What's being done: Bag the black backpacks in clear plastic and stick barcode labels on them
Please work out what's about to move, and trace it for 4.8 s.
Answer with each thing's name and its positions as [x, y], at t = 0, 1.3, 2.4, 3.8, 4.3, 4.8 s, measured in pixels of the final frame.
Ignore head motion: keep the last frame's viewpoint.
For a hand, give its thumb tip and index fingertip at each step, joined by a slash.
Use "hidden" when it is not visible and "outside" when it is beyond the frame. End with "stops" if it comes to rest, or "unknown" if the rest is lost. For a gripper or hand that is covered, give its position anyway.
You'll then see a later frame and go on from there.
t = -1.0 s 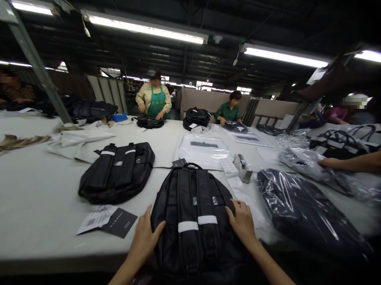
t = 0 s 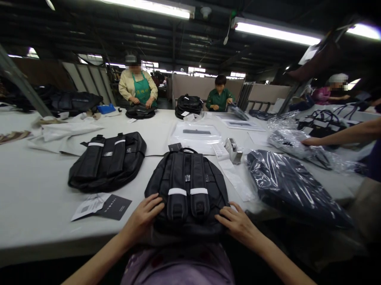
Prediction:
black backpack: [186, 190] [183, 170] [179, 172] [181, 171] [184, 171] [186, 173]
left hand: [151, 209]/[165, 203] [187, 208]/[192, 199] [186, 216]/[193, 204] [196, 220]/[209, 204] [212, 213]/[220, 202] [213, 217]/[219, 208]
right hand: [225, 223]/[216, 215] [200, 188]/[199, 187] [192, 188]/[190, 186] [215, 189]/[212, 188] [215, 184]/[213, 185] [219, 188]/[211, 183]

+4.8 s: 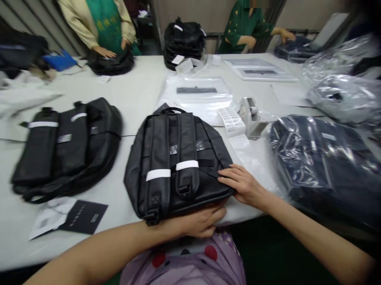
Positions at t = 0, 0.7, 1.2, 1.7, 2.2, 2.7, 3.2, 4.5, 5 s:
black backpack: [177, 164] [155, 187] [90, 213] [131, 221] [123, 206] hidden hidden [144, 101] [150, 107]
left hand: [216, 227]/[226, 213] [151, 226]/[152, 216] [147, 196]/[152, 190] [128, 220]/[148, 201] [152, 224]/[163, 202] unknown
right hand: [227, 186]/[214, 180] [223, 189]/[203, 187] unknown

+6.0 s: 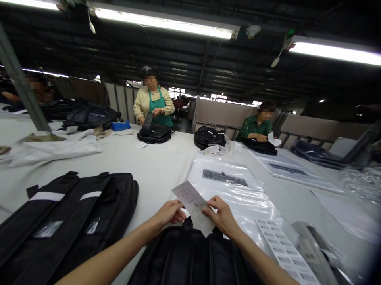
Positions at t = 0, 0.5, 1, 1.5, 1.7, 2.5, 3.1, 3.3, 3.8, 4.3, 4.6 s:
black backpack: [193, 261] [193, 261] [193, 261] [193, 261] [193, 261] [187, 282] outside outside outside [206, 272] [200, 263]
bunch of paper hang tags: [194, 206] [192, 231] [199, 239] [195, 250] [203, 261] [211, 264] [211, 284] [196, 280] [191, 271] [198, 268] [198, 268]
left hand: [185, 204]/[186, 210] [199, 204]/[198, 199] [198, 226]/[203, 232] [195, 230]/[195, 228] [203, 247]/[205, 239] [209, 223]/[208, 214] [201, 227]/[196, 231] [200, 225]/[195, 229] [193, 229]/[188, 229] [189, 215]/[190, 219] [189, 198]/[185, 186]
right hand: [204, 208]/[201, 207] [216, 232]/[209, 222] [200, 244]/[192, 233] [203, 251]/[206, 226] [198, 252]/[194, 240] [213, 243]/[212, 244] [212, 262]/[215, 268] [192, 262]/[201, 264] [192, 276]/outside [225, 242]/[220, 226] [263, 237]/[257, 230]

